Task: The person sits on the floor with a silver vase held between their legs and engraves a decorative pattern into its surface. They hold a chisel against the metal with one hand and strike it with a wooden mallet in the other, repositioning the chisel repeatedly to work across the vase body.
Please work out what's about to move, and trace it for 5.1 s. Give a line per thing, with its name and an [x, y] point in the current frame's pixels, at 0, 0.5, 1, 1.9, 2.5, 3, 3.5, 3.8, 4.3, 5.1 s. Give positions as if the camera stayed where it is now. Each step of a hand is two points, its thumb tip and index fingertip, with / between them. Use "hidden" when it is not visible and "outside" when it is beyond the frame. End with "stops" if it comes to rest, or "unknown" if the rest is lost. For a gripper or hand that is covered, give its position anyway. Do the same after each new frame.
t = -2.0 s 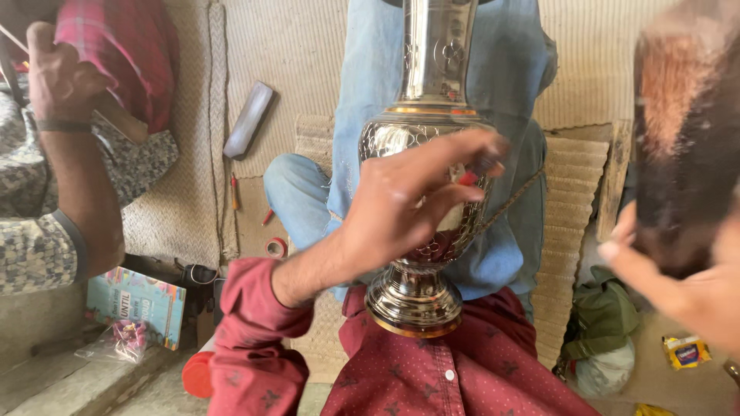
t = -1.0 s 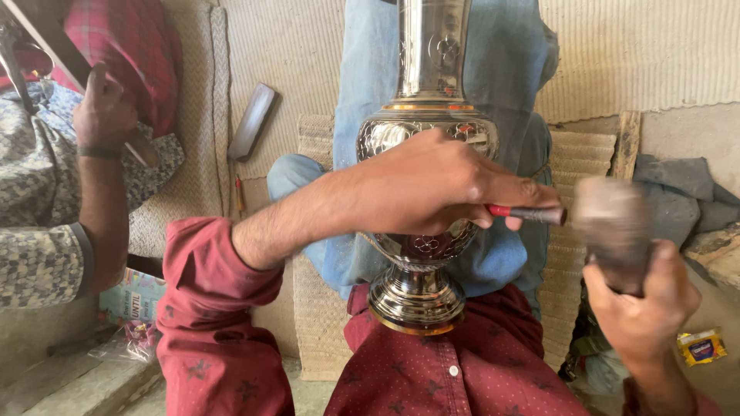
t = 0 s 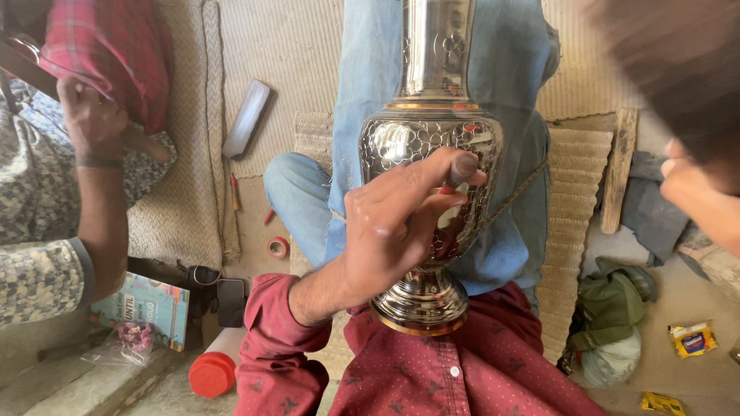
red-banded metal chisel: [457, 176] [438, 174] [434, 186] [529, 218] [529, 237] [522, 233] [508, 202] [508, 201] [448, 179] [416, 191]
dark wooden mallet: [688, 75] [538, 102] [549, 147] [656, 242] [634, 270] [603, 258] [707, 263] [640, 213] [677, 66] [511, 111]
left hand: [445, 194]/[469, 156] [443, 187]/[435, 158] [444, 186]/[424, 154] [497, 232]/[579, 210] [492, 248]/[581, 244] [493, 239]/[572, 241] [483, 217]/[546, 180] [486, 214]/[541, 177] [450, 193]/[450, 153] [438, 202]/[408, 184]
right hand: [650, 183]/[650, 94] [653, 171]/[587, 106] [644, 175]/[596, 101] [594, 264]/[679, 244] [586, 281]/[681, 286] [583, 277]/[653, 277] [631, 259]/[707, 250] [637, 246]/[664, 241] [689, 192]/[690, 110] [651, 180]/[543, 128]

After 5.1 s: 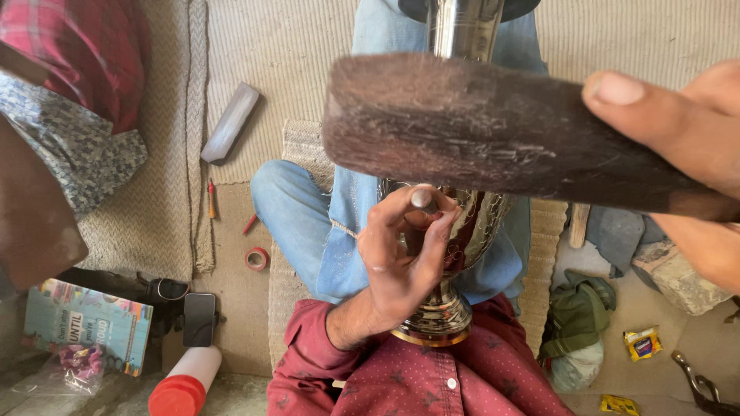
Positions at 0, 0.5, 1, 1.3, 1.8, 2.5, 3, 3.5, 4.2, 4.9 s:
red-banded metal chisel: [424, 203] [409, 199] [438, 207] [465, 188] [493, 179] [518, 262] [506, 221] [458, 192] [418, 183] [488, 185]
dark wooden mallet: [515, 133] [495, 141] [515, 159] [578, 119] [677, 158] [676, 346] [609, 235] [682, 99] [554, 93] [636, 109]
left hand: [444, 216]/[417, 197] [434, 212]/[398, 185] [448, 209]/[429, 188] [467, 209]/[465, 170] [485, 210]/[504, 151] [485, 268]/[562, 272] [484, 227]/[539, 196] [458, 209]/[460, 174] [441, 201]/[412, 169] [475, 208]/[486, 159]
right hand: [634, 200]/[548, 150] [644, 152]/[560, 123] [626, 172]/[549, 122] [650, 182]/[597, 124] [635, 269]/[646, 207] [615, 311]/[672, 314] [627, 281]/[635, 267] [637, 203]/[635, 168] [616, 162]/[603, 87] [653, 206]/[657, 140]

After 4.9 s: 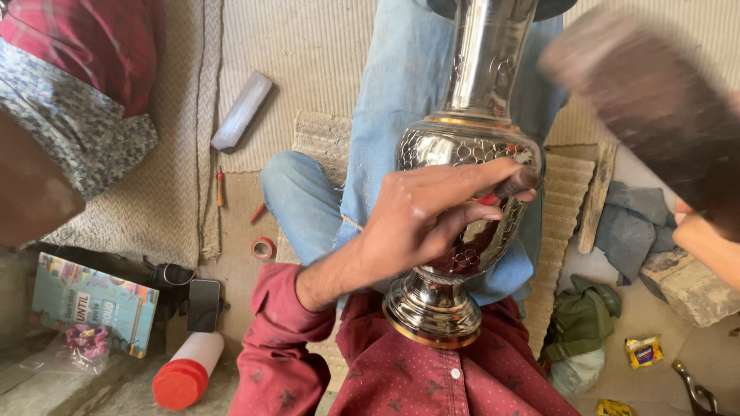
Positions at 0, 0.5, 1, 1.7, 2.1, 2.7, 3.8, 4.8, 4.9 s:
red-banded metal chisel: [506, 188] [537, 215] [536, 259] [507, 198] [481, 188] [443, 180] [525, 199] [547, 239] [541, 246]
dark wooden mallet: [659, 116] [684, 221] [630, 304] [630, 201] [605, 169] [512, 127] hidden [700, 290] [698, 317]
left hand: [491, 211]/[507, 162] [488, 224]/[560, 197] [498, 260]/[577, 267] [493, 218]/[528, 175] [480, 200]/[483, 150] [462, 185]/[437, 157] [506, 218]/[545, 172] [510, 241]/[596, 236] [503, 245]/[583, 242]
right hand: [668, 215]/[678, 148] [642, 271]/[671, 261] [636, 303]/[661, 312] [679, 247]/[693, 254] [685, 215]/[685, 173] [656, 127]/[570, 90] [664, 252]/[672, 231] [643, 285]/[673, 286] [639, 292]/[669, 298]

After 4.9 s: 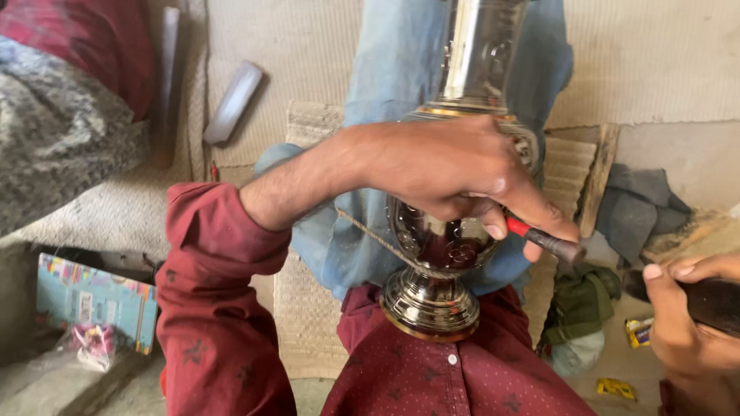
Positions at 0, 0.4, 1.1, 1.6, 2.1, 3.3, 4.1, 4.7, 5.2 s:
red-banded metal chisel: [540, 238] [508, 240] [526, 219] [512, 155] [534, 168] [551, 231] [491, 146] [460, 169] [512, 163]
dark wooden mallet: [700, 300] [628, 271] [687, 243] [699, 122] outside [738, 317] [640, 200] [579, 122] [729, 93]
left hand: [501, 238]/[584, 234] [461, 213]/[564, 242] [488, 224]/[561, 201] [500, 181]/[525, 123] [509, 195]/[558, 145] [514, 238]/[601, 246] [492, 183]/[518, 121] [468, 172]/[469, 120] [487, 187]/[523, 126]
right hand: [640, 276]/[671, 282] [619, 263]/[681, 248] [666, 251]/[710, 231] [702, 183]/outside [678, 207]/outside [620, 270]/[708, 281] [620, 230]/[692, 189] [715, 159]/[683, 50] [683, 215]/[705, 108]

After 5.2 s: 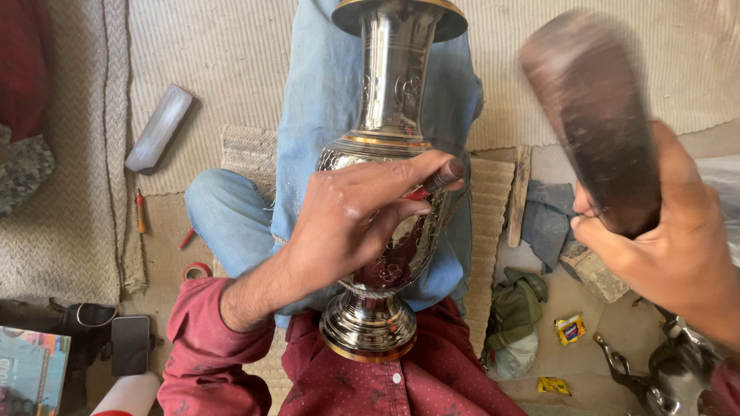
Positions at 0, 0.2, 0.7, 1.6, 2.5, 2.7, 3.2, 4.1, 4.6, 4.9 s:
red-banded metal chisel: [432, 183] [396, 163] [376, 200] hidden [441, 186] [464, 198] [477, 211] [471, 213] [374, 146] [349, 181]
dark wooden mallet: [599, 121] [533, 150] [466, 156] [468, 163] [546, 174] [548, 191] [562, 236] [565, 225] [595, 244] [536, 260]
left hand: [414, 205]/[438, 149] [403, 195]/[405, 138] [387, 199]/[369, 169] [391, 202]/[361, 184] [421, 207]/[455, 161] [432, 215]/[484, 173] [445, 231]/[512, 202] [434, 227]/[504, 196] [398, 177]/[407, 147] [377, 198]/[352, 170]
right hand: [579, 224]/[582, 134] [569, 218]/[572, 127] [577, 188]/[532, 101] [600, 175]/[533, 114] [594, 223]/[612, 179] [557, 242]/[599, 185] [515, 271]/[576, 229] [538, 253]/[595, 215] [492, 264]/[579, 227] [426, 270]/[482, 228]

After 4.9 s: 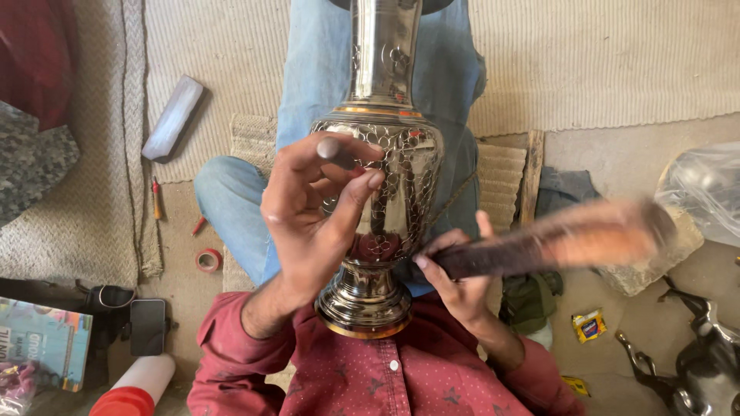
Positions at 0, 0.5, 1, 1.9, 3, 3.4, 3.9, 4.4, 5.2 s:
red-banded metal chisel: [341, 157] [365, 168] [388, 159] [432, 143] [474, 178] [470, 194] [403, 150] [387, 155] hidden
dark wooden mallet: [543, 245] [543, 113] [474, 146] [533, 109] [591, 174] [581, 210] [533, 147] [483, 96] [471, 155]
left hand: [371, 175]/[343, 145] [394, 175]/[344, 148] [391, 178]/[356, 158] [423, 166]/[432, 120] [442, 202]/[499, 153] [437, 207]/[505, 178] [403, 170]/[408, 122] [393, 172]/[387, 145] [377, 201]/[333, 190]
right hand: [429, 256]/[487, 212] [523, 199]/[578, 125] [602, 172]/[541, 117] [597, 170]/[610, 72] [516, 238]/[576, 182] [507, 249]/[556, 210] [548, 190]/[611, 135] [582, 170]/[559, 71] [616, 165]/[523, 114]

